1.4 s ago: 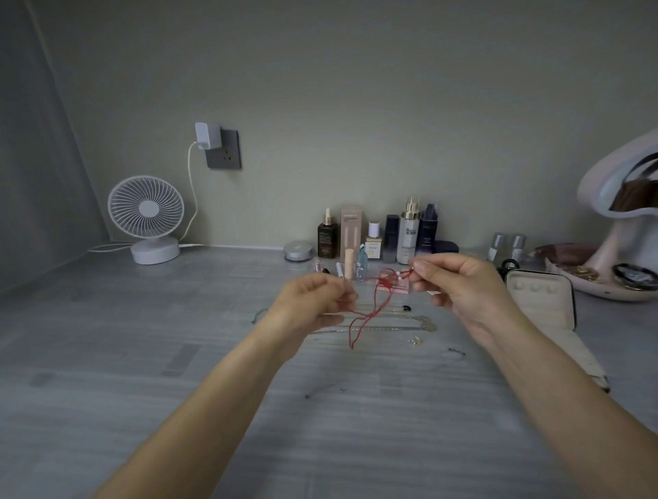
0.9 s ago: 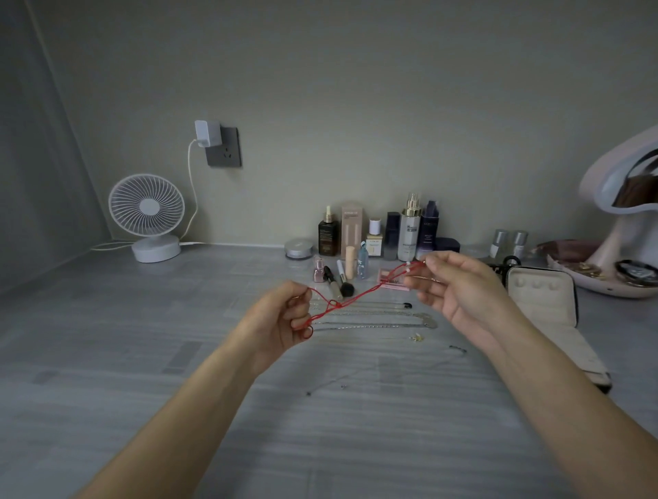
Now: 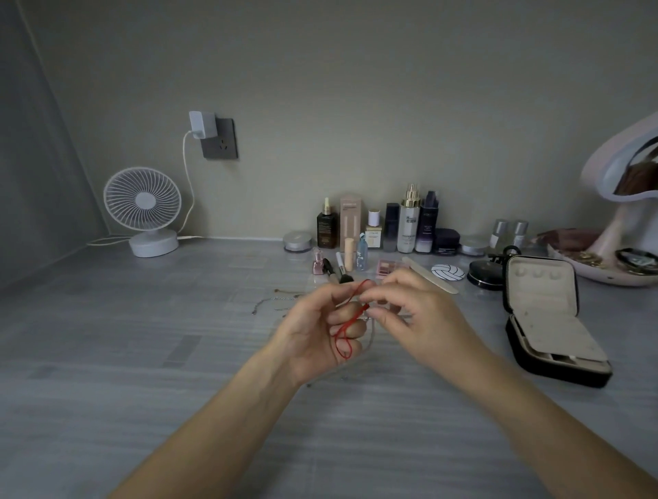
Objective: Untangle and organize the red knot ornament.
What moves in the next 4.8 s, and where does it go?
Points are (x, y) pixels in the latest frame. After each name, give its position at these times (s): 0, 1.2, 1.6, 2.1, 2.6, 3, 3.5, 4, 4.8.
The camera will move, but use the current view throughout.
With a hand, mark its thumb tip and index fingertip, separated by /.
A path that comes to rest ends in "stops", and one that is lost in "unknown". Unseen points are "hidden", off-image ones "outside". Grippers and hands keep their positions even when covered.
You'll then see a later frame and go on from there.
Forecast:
red cord knot necklace: (350, 324) (377, 307) (378, 304) (350, 322) (343, 323) (343, 354) (341, 350) (364, 351) (348, 338)
left hand: (358, 287)/(375, 287) (346, 299)/(355, 306) (321, 288)/(317, 296) (292, 273)/(306, 253) (284, 270)/(308, 256) (309, 272)/(347, 273) (310, 272)/(351, 284) (362, 338)/(357, 338) (346, 322)/(341, 316)
right hand: (365, 309)/(355, 298) (396, 301)/(392, 303) (400, 299)/(396, 301) (405, 317)/(386, 316) (415, 333)/(403, 333) (406, 384)/(390, 393) (335, 351)/(341, 358) (355, 341)/(357, 337) (379, 310)/(390, 326)

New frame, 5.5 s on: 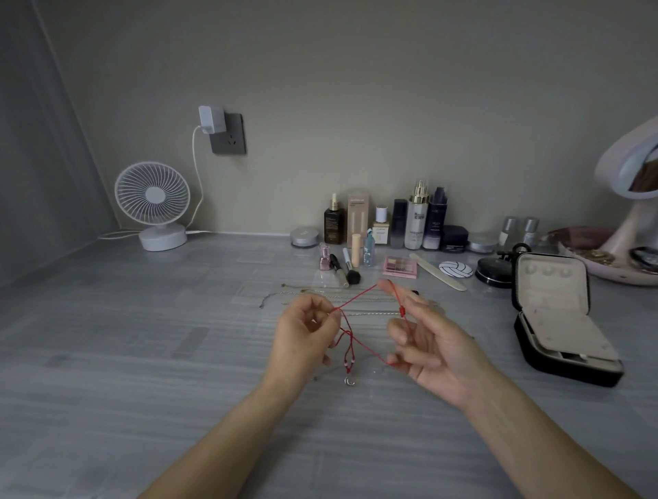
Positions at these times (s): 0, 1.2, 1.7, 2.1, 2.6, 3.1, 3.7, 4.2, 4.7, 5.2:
red cord knot necklace: (360, 329) (373, 371) (377, 379) (374, 369) (368, 365) (368, 355) (344, 403) (364, 389) (360, 284) (353, 352)
left hand: (337, 313)/(335, 314) (360, 323)/(346, 322) (373, 348)/(361, 343) (362, 328)/(365, 338) (348, 310)/(352, 305) (337, 283)/(340, 276) (345, 340)/(340, 346) (392, 310)/(401, 306) (337, 260)/(338, 285) (385, 286)/(372, 306)
right hand: (404, 299)/(375, 277) (384, 319)/(387, 305) (363, 328)/(360, 331) (373, 325)/(370, 328) (375, 332)/(373, 333) (393, 333)/(394, 336) (388, 381)/(386, 378) (389, 302)/(385, 296) (433, 302)/(429, 304) (369, 319)/(370, 306)

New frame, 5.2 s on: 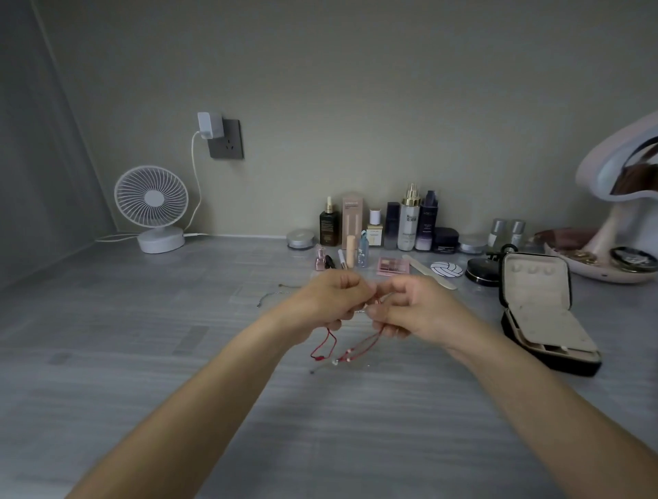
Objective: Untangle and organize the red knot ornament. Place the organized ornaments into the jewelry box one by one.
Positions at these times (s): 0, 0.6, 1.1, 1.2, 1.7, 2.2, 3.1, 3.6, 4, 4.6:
red cord knot necklace: (347, 345) (430, 310) (458, 315) (450, 310) (486, 325) (536, 307) (492, 329) (489, 331) (488, 331) (485, 337)
black jewelry box: (546, 313) (546, 313) (546, 314) (543, 318) (521, 372) (526, 376) (518, 374) stops
left hand: (377, 282)/(365, 301) (425, 308)/(429, 327) (456, 297)/(463, 312) (449, 292)/(455, 306) (485, 307)/(489, 329) (521, 296)/(526, 315) (495, 301)/(489, 281) (490, 308)/(480, 307) (484, 303)/(479, 307) (488, 308)/(474, 304)
right hand: (362, 313)/(364, 301) (459, 291)/(457, 296) (504, 346)/(519, 309) (503, 355)/(517, 312) (481, 405)/(505, 373) (527, 298)/(521, 299) (496, 298)/(490, 298) (494, 300)/(496, 296) (497, 306)/(501, 306) (491, 329)/(499, 336)

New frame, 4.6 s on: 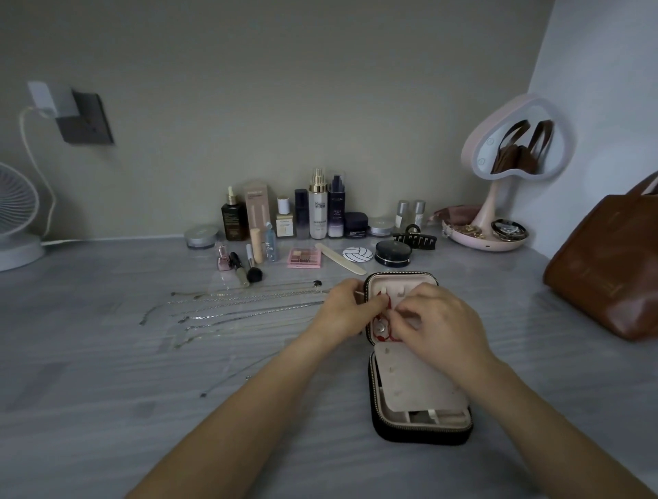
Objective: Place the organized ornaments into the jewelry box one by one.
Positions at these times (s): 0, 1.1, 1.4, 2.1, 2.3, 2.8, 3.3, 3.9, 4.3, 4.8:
thin silver chain necklace: (247, 368) (271, 357) (250, 366) (276, 338) (258, 335) (332, 276) (389, 280) (408, 292) (404, 305) (400, 307)
left hand: (387, 293)/(376, 289) (246, 373)/(246, 369) (207, 381)/(209, 382) (276, 333)/(278, 339) (273, 316)/(271, 322) (317, 250)/(352, 266) (376, 250)/(410, 275) (405, 288)/(407, 295) (403, 293)/(401, 297) (393, 296)/(388, 274)
right hand: (389, 314)/(398, 319) (302, 345)/(295, 325) (297, 351)/(290, 337) (284, 333)/(284, 335) (269, 324)/(272, 325) (328, 251)/(326, 262) (394, 245)/(391, 254) (416, 288)/(410, 279) (403, 306)/(395, 303) (398, 302)/(400, 306)

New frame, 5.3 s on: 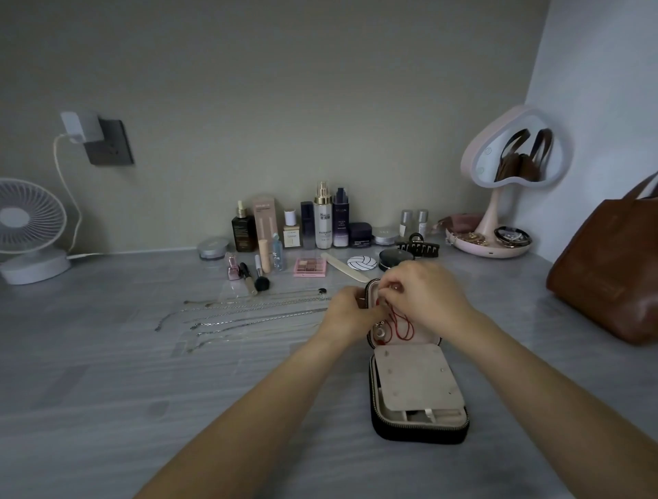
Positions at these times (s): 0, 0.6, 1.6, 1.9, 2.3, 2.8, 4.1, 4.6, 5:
necklace with small gold pendant: (263, 334) (263, 334) (263, 334) (284, 328) (261, 328) (266, 316) (406, 306) (398, 306) (397, 310)
left hand: (387, 305)/(381, 305) (378, 295)/(375, 299) (297, 313)/(297, 312) (257, 333)/(253, 324) (248, 317)/(250, 323) (288, 330)/(286, 305) (407, 294)/(407, 303) (390, 290)/(387, 292) (400, 302)/(379, 270)
right hand: (378, 284)/(375, 285) (391, 280)/(403, 287) (320, 313)/(331, 314) (303, 292)/(307, 300) (267, 333)/(261, 313) (264, 307)/(259, 312) (405, 314)/(395, 296) (409, 301)/(407, 306) (396, 286)/(391, 292)

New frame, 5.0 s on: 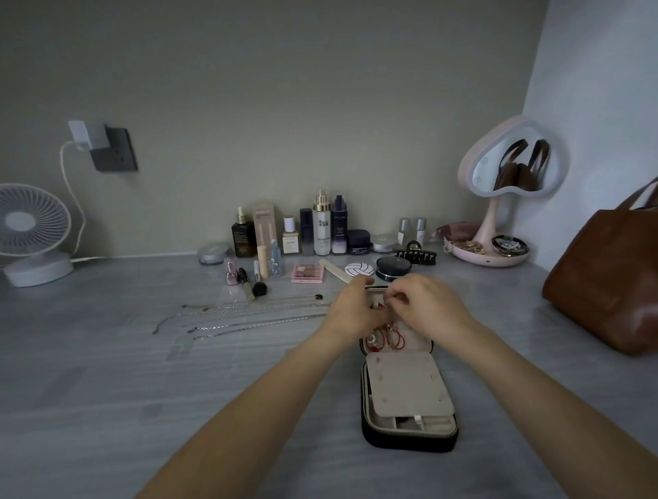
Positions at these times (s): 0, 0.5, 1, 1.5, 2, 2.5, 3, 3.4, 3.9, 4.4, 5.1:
silver chain with round pendant: (269, 322) (269, 322) (269, 322) (269, 322) (302, 322) (284, 328) (297, 327) (332, 305) (385, 290) (397, 311) (401, 326)
left hand: (393, 310)/(374, 277) (388, 296)/(379, 283) (391, 310)/(373, 283) (283, 318)/(282, 310) (259, 322)/(259, 320) (251, 318)/(253, 317) (264, 288)/(287, 294) (306, 275)/(330, 301) (371, 278)/(375, 292) (402, 292)/(395, 307) (417, 314)/(393, 279)
right hand: (389, 293)/(384, 300) (396, 293)/(399, 295) (402, 318)/(404, 316) (347, 308)/(352, 315) (306, 303)/(308, 306) (269, 331)/(268, 330) (272, 287)/(264, 283) (308, 269)/(300, 256) (394, 280)/(381, 287) (402, 302)/(392, 304) (406, 294)/(400, 297)

